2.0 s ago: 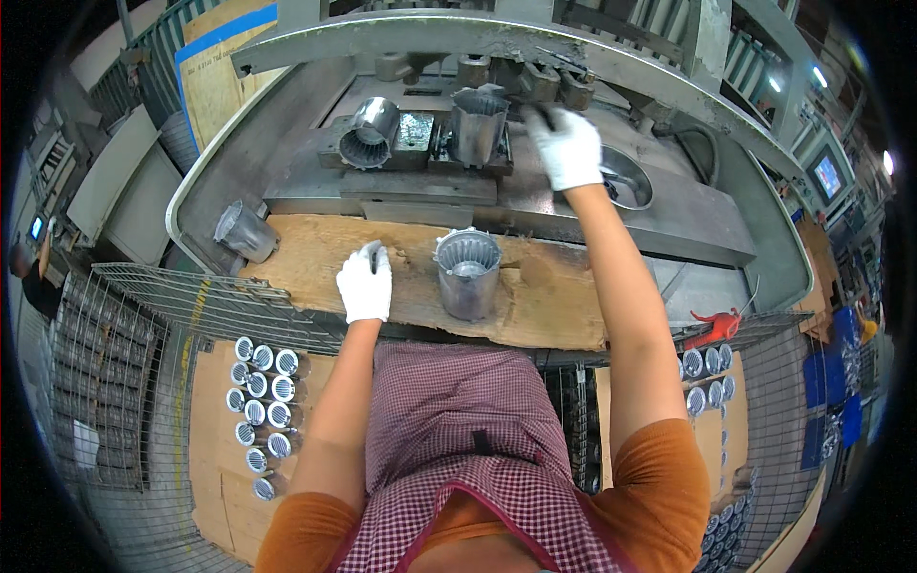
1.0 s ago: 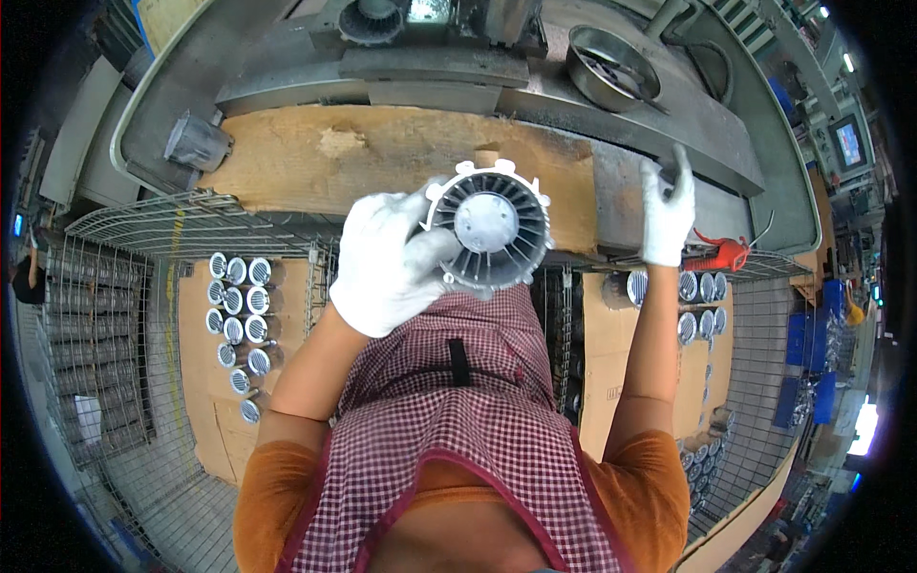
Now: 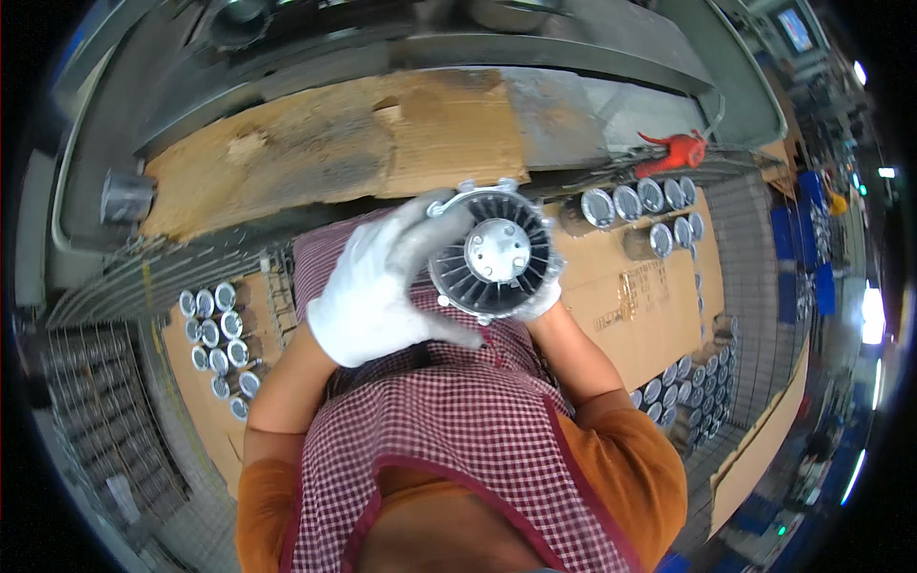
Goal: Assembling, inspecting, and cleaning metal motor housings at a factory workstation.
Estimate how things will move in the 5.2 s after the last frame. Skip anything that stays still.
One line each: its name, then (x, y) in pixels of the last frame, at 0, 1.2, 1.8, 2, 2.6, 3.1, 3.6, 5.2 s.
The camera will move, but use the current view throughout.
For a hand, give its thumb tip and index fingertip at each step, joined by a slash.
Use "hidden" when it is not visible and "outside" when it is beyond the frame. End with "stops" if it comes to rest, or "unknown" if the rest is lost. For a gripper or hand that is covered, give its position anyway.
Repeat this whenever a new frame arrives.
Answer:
finned metal motor housing: (493, 252) (573, 276) (569, 289) (558, 290) (617, 265) (621, 239) hidden hidden
left hand: (467, 329)/(456, 229) (344, 144)/(322, 122) (344, 144)/(322, 121) (343, 144)/(321, 122) (340, 145)/(318, 124) (345, 143)/(324, 124) (328, 125)/(302, 109) (308, 111)/(306, 122)
right hand: (536, 238)/(477, 204) (594, 227)/(562, 201) (604, 258)/(545, 217) (604, 269)/(528, 224) (593, 281)/(620, 246) (611, 243)/(634, 226) (609, 114)/(618, 109) (619, 82)/(632, 86)

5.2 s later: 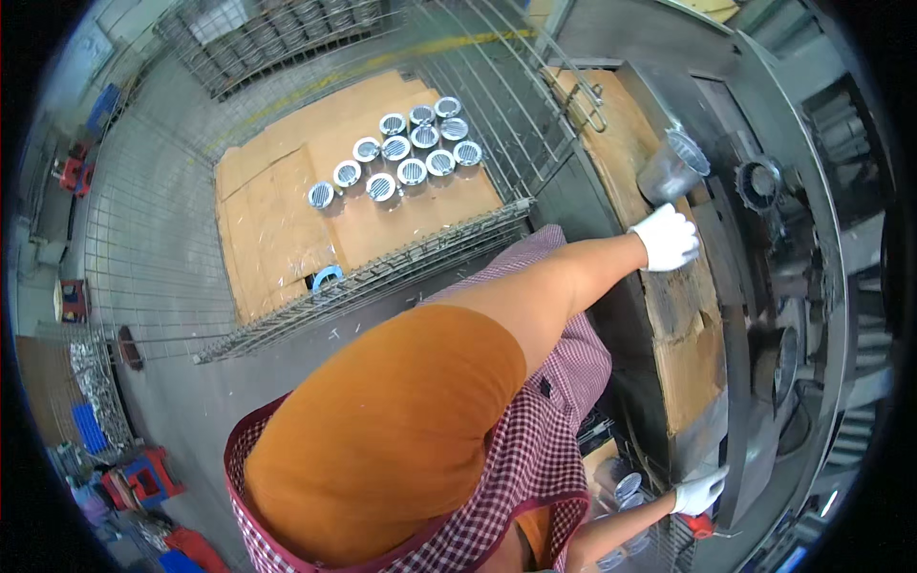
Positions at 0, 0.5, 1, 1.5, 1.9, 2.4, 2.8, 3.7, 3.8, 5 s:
left hand: (694, 258)/(683, 254) (682, 259)/(670, 245) (670, 297)/(669, 256) (677, 268)/(673, 237) (682, 271)/(687, 248) (657, 295)/(666, 273) (682, 259)/(702, 244) (677, 280)/(688, 259) (666, 277)/(673, 256) (676, 276)/(678, 251)
right hand: (725, 473)/(720, 482) (718, 470)/(708, 476) (703, 484)/(692, 491) (709, 471)/(694, 477) (710, 476)/(692, 482) (697, 491)/(687, 495) (710, 472)/(694, 479) (707, 480)/(699, 485) (706, 480)/(698, 485) (707, 482)/(691, 491)

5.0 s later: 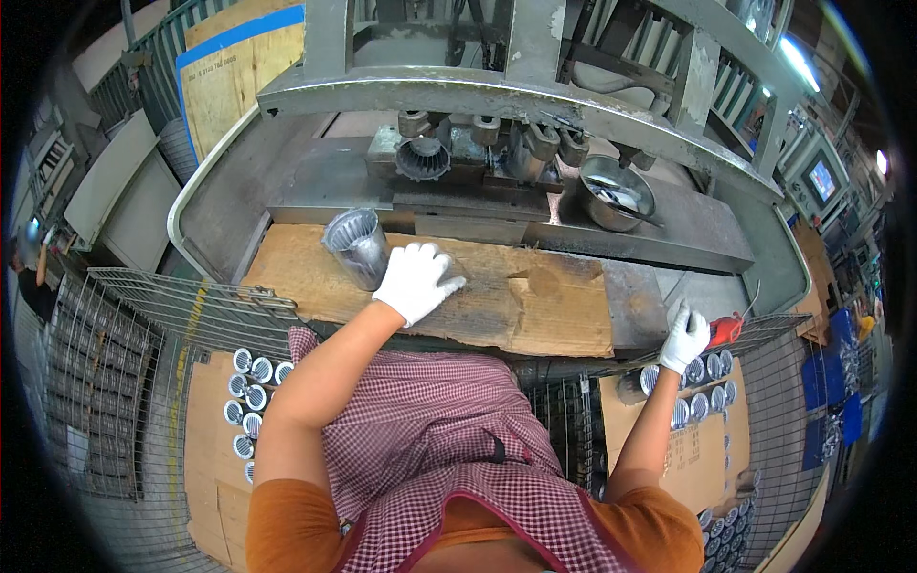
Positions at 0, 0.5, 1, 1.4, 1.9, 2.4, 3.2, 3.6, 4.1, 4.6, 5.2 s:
finned metal motor housing: (527, 158) (527, 158) (534, 177) (490, 274) (502, 279) (502, 279) (502, 279) (502, 279) (503, 280) (567, 296) (558, 304)
finned metal motor housing: (424, 152) (424, 152) (424, 152) (391, 137) (475, 136) (491, 138) (485, 147) stops
finned metal motor housing: (358, 248) (358, 248) (358, 248) (358, 248) (358, 248) (369, 252) (375, 139) (373, 151) stops
red air blow gun: (725, 329) (725, 329) (725, 329) (725, 329) (725, 329) (725, 329) (725, 329) (725, 329) (732, 333) (613, 355) (598, 350)
left hand: (460, 287)/(442, 269) (458, 301)/(439, 284) (466, 269)/(450, 253) (425, 151)/(405, 157) (489, 167)/(474, 155) (400, 214)/(364, 222) (399, 146)/(383, 138) (409, 164)/(381, 160) (505, 301)/(469, 239) (574, 320)/(581, 286) (557, 328)/(552, 305)
right hand: (684, 305)/(684, 323) (597, 225)/(602, 218) (527, 154)/(539, 153) (479, 295)/(491, 279) (479, 197)/(499, 199) (476, 180)/(493, 184) (680, 296)/(682, 299) (683, 297)/(685, 307) (723, 317)/(737, 322) (590, 360)/(598, 351) (569, 369)/(581, 358)

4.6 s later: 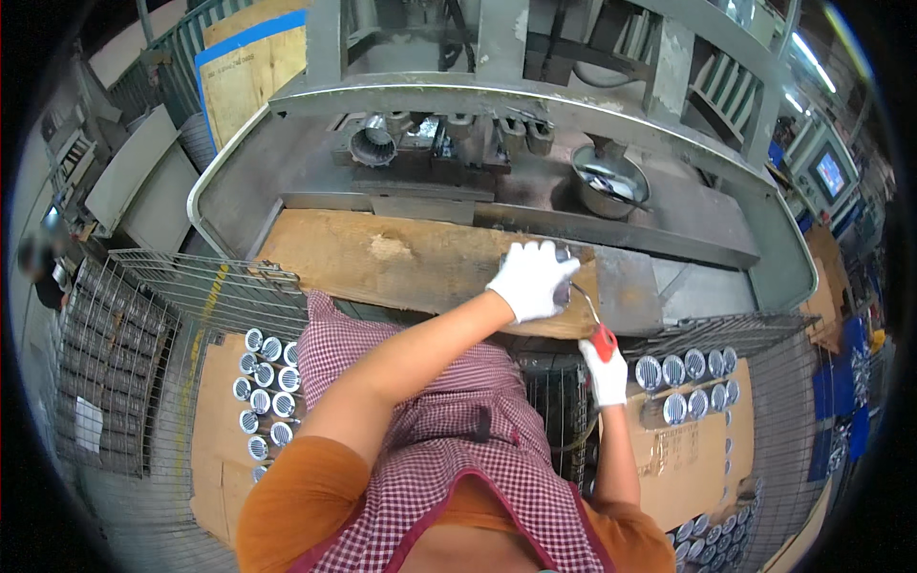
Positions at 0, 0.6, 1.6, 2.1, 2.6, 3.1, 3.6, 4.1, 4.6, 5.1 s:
finned metal motor housing: (555, 279) (542, 285) (525, 284) (478, 260) (482, 262) (482, 262) (482, 262) (482, 262) (475, 262) (483, 276)
red air blow gun: (603, 342) (584, 334) (595, 335) (726, 316) stops
thin dark-handled brush: (616, 195) (616, 195) (616, 195) (616, 195) (617, 196) (601, 183) (452, 120) (568, 98) (609, 176) (619, 196)
left hand: (563, 304)/(571, 270) (544, 310)/(538, 286) (527, 316)/(521, 276) (448, 255)/(443, 227) (421, 237)/(411, 225) (425, 266)/(411, 263) (426, 257)/(414, 254) (426, 251)/(418, 248) (469, 291)/(454, 262) (448, 299)/(454, 280)
right hand: (581, 347)/(591, 339) (554, 351)/(570, 343) (575, 339)/(592, 345) (716, 308)/(746, 314) (633, 207)/(646, 200) (614, 203)/(621, 196) (445, 113)/(454, 103) (597, 121)/(605, 120) (639, 195)/(645, 197) (630, 242)/(659, 228)

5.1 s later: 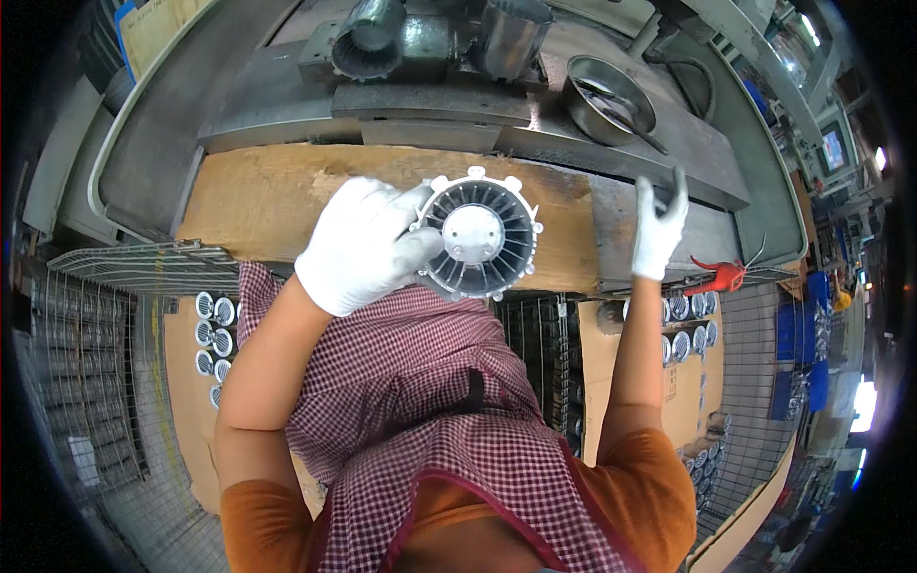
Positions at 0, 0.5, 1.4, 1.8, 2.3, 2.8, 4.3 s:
finned metal motor housing: (474, 236) (510, 299) (638, 358) hidden hidden hidden hidden
finned metal motor housing: (247, 315) (247, 315) (247, 315) (247, 315) (247, 315) (259, 315) (227, 337)
finned metal motor housing: (249, 343) (249, 343) (249, 343) (249, 343) (249, 343) (262, 346) (217, 375)
left hand: (423, 263)/(431, 239) (450, 356)/(477, 273) (459, 272)/(461, 210) (173, 296)/(174, 280) (265, 330)/(265, 335) (277, 315)/(275, 322) (232, 367)/(230, 358)
right hand: (639, 182)/(671, 169) (576, 287)/(516, 253) (639, 350)/(654, 335) (554, 261)/(581, 219) (211, 244)/(208, 209) (219, 249)/(218, 228) (200, 257)/(206, 225)

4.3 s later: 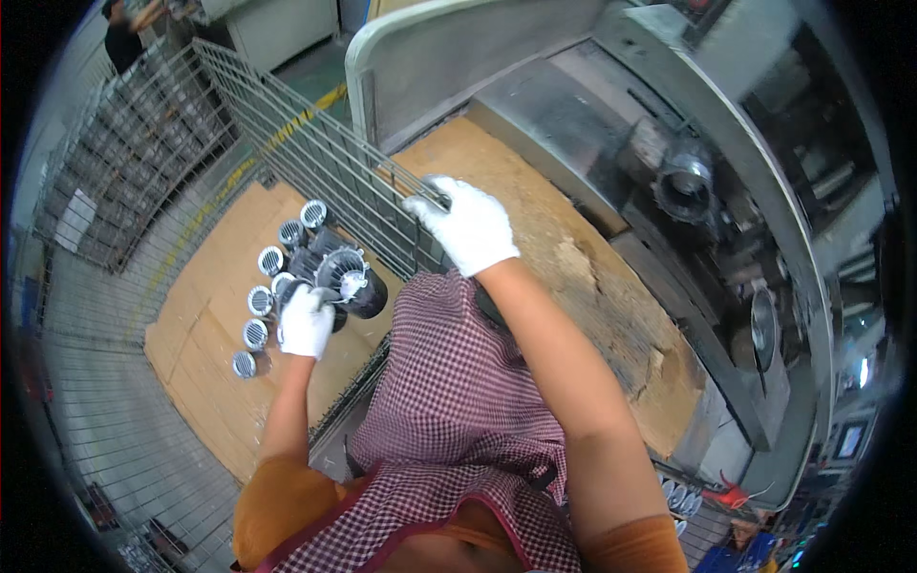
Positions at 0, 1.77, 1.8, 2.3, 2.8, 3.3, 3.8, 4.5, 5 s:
finned metal motor housing: (351, 282) (573, 245) stops
finned metal motor housing: (304, 301) (470, 137) (476, 137) (486, 150) stops
left hand: (324, 305)/(330, 297) (531, 196)/(548, 191) (543, 201)/(562, 195) (600, 313)/(606, 286) (621, 279)/(642, 257) (583, 309)/(586, 284) (619, 275)/(643, 248) (635, 287)/(665, 269) (601, 329)/(600, 296)
right hand: (413, 208)/(433, 181) (732, 445)/(726, 449) stops

